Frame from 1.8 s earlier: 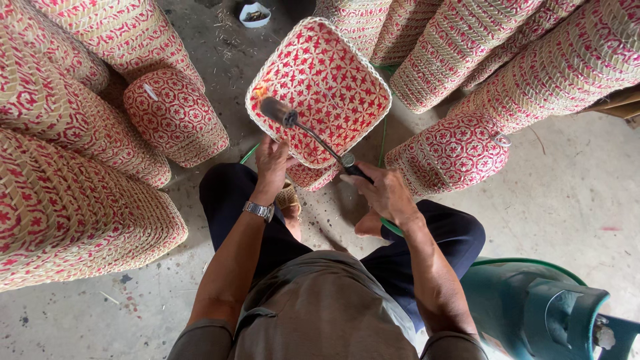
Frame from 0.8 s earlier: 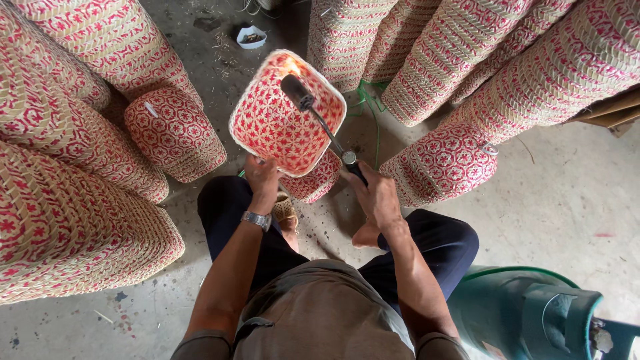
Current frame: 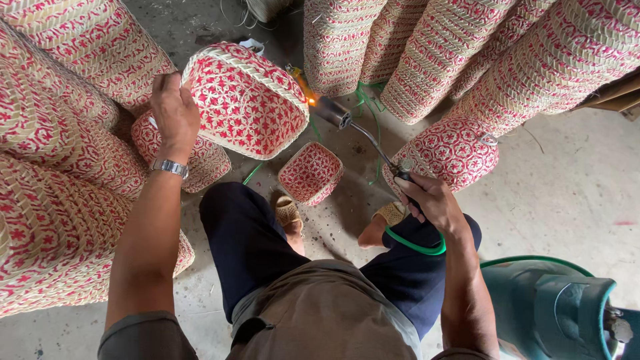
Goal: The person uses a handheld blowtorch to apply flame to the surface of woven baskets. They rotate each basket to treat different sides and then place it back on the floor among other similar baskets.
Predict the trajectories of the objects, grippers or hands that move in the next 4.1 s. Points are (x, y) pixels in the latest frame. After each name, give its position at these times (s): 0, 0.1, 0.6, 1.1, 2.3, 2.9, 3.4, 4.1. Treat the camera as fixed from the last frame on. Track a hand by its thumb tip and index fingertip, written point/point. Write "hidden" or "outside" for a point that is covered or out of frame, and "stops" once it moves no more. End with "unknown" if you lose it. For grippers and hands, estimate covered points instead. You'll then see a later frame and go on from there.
handheld gas blowtorch: (372, 140) (374, 142) (375, 141) (363, 142) (364, 129) (375, 121) (372, 122) (351, 142)
red-patterned woven basket: (246, 100) (247, 96) (257, 90) (249, 93) (257, 125) (240, 118) (225, 109) (215, 86)
left hand: (189, 84)/(187, 84) (189, 76)/(185, 75) (207, 57)/(213, 44) (235, 71)/(234, 52) (221, 115)/(224, 111) (173, 112)/(179, 108) (172, 121)/(182, 102) (172, 122)/(189, 104)
right hand: (401, 180)/(403, 199) (402, 181)/(404, 199) (401, 181)/(406, 199) (388, 182)/(393, 195) (403, 165)/(401, 174) (415, 158)/(409, 159) (410, 159)/(406, 169) (390, 180)/(394, 192)

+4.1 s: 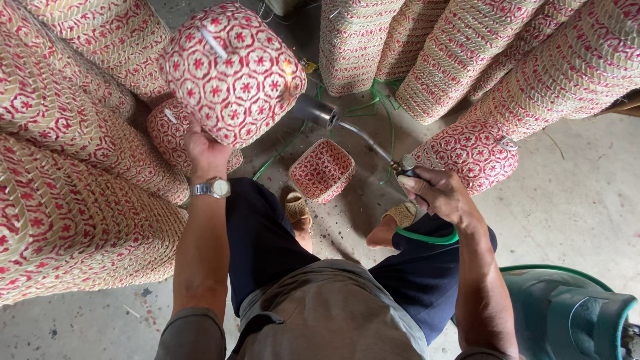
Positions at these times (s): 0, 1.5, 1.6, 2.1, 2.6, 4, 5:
handheld gas blowtorch: (368, 139) (367, 137) (377, 129) (367, 116) (345, 135) (379, 104) (371, 141)
red-patterned woven basket: (232, 76) (240, 79) (245, 84) (259, 109) (267, 102) (249, 104) (244, 84)
left hand: (188, 111)/(205, 93) (172, 74)/(183, 80) (177, 76)/(188, 82) (222, 89)/(228, 90) (238, 103)/(244, 104) (185, 104)/(194, 98) (200, 101)/(208, 101)
right hand: (406, 180)/(409, 193) (407, 175)/(411, 189) (412, 169)/(407, 171) (408, 154)/(406, 164) (379, 171)/(376, 161) (418, 146)/(414, 149) (401, 179)/(394, 168)

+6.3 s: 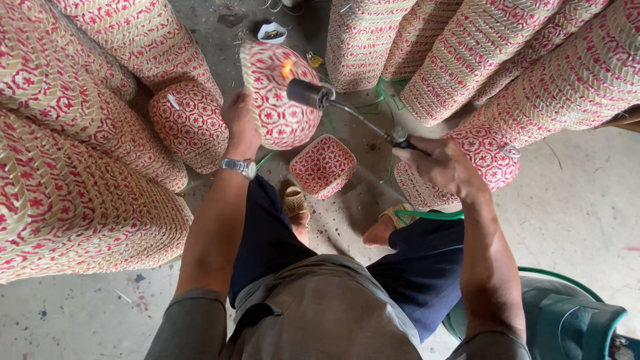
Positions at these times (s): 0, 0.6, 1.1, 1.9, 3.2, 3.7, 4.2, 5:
handheld gas blowtorch: (364, 120) (400, 115) (379, 106) (359, 100) (362, 95) (376, 91) (389, 106) (382, 128)
red-patterned woven basket: (280, 97) (242, 83) (158, 97) (161, 95) (188, 116) stops
red-patterned woven basket: (322, 166) (322, 166) (322, 166) (322, 166) (322, 166) (305, 175) (299, 130) (255, 90)
left hand: (246, 88)/(254, 90) (196, 91)/(203, 82) (123, 122)/(140, 125) (153, 85)/(147, 83) (286, 149)/(284, 140) (318, 190)/(314, 187) (284, 123)/(279, 122) (190, 56)/(190, 87)
right hand: (404, 156)/(401, 153) (421, 152)/(421, 164) (401, 152)/(403, 169) (376, 138)/(376, 148) (375, 130)/(377, 141) (393, 134)/(389, 130) (399, 142)/(401, 146) (414, 176)/(417, 192)

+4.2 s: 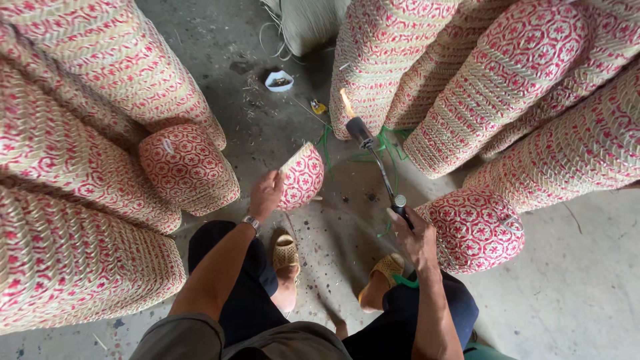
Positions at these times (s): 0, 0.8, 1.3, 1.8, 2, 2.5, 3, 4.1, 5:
handheld gas blowtorch: (384, 174) (368, 208) (378, 215) (387, 211) (387, 213) (381, 213) (362, 214) (385, 206) (374, 214)
red-patterned woven basket: (299, 177) (252, 146) (245, 143) (238, 133) (241, 126) (238, 105) (238, 91) (246, 111) (254, 130)
left hand: (281, 175)/(277, 172) (182, 122)/(180, 150) (166, 120)/(164, 150) (169, 137)/(190, 129) (167, 139)/(202, 124) (173, 140)/(215, 125) (207, 138)/(231, 123) (165, 124)/(171, 155) (192, 140)/(191, 157)
right hand: (392, 214)/(394, 216) (400, 265)/(403, 281) (407, 270)/(409, 286) (416, 272)/(416, 287) (412, 272)/(415, 286) (410, 273)/(410, 279) (382, 269)/(385, 266) (411, 264)/(412, 268) (403, 264)/(397, 256)

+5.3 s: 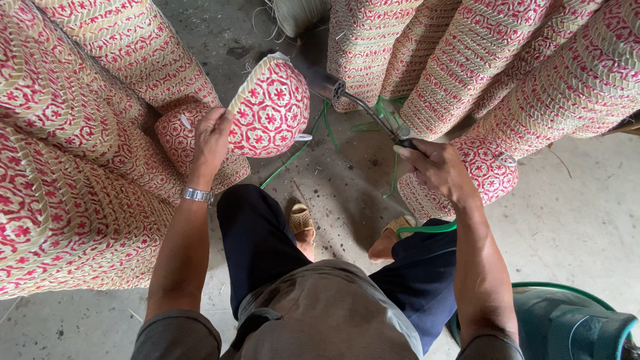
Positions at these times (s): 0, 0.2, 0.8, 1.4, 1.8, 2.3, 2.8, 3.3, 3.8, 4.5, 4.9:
handheld gas blowtorch: (372, 113) (352, 124) (347, 128) (347, 134) (343, 154) (372, 152) (398, 132) (381, 139) (377, 124) (368, 89) (342, 97)
red-patterned woven basket: (268, 108) (278, 119) (238, 88) (262, 98) (252, 93) (254, 88) (272, 95) (263, 87) (248, 82) (270, 93) (292, 105)
left hand: (231, 113)/(237, 124) (247, 118)/(254, 126) (253, 129)/(250, 120) (243, 122)/(251, 113) (229, 117)/(237, 112) (209, 113)/(224, 105) (215, 100)/(220, 94) (215, 93)/(224, 91) (254, 123)/(254, 111) (271, 155)/(278, 144) (298, 163)/(302, 152)
right hand: (403, 152)/(399, 154) (385, 160)/(385, 156) (379, 165)/(385, 157) (372, 177)/(375, 168) (373, 192)/(373, 183) (391, 186)/(395, 190) (422, 168)/(423, 188) (417, 174)/(416, 188) (413, 166)/(407, 163) (395, 129)/(398, 135) (365, 138)/(371, 140)

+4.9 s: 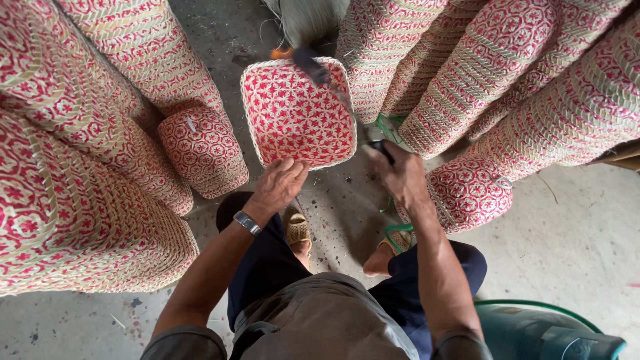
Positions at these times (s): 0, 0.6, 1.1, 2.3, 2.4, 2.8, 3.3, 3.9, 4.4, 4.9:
handheld gas blowtorch: (350, 110) (399, 112) (377, 122) (355, 148) (357, 153) (364, 163) (368, 163) (371, 150) (362, 162) (363, 167)
red-patterned woven basket: (298, 114) (344, 175) (340, 195) (295, 148) (291, 146) (284, 139) (276, 125) (273, 129) (274, 117) (281, 111)
left hand: (300, 171)/(305, 161) (339, 196)/(324, 166) (299, 194)/(304, 195) (276, 177)/(267, 161) (271, 179)/(262, 160) (263, 168)/(253, 152) (261, 165)/(251, 158) (257, 169)/(251, 157) (274, 161)/(271, 159) (277, 158)/(269, 152)
right hand: (371, 152)/(375, 154) (388, 161)/(400, 168) (388, 163)/(395, 166) (367, 188)/(377, 184) (372, 191)/(381, 188) (385, 203)/(386, 192) (389, 203)/(390, 194) (390, 193)/(395, 190) (388, 203)/(389, 190) (383, 206)/(386, 193)

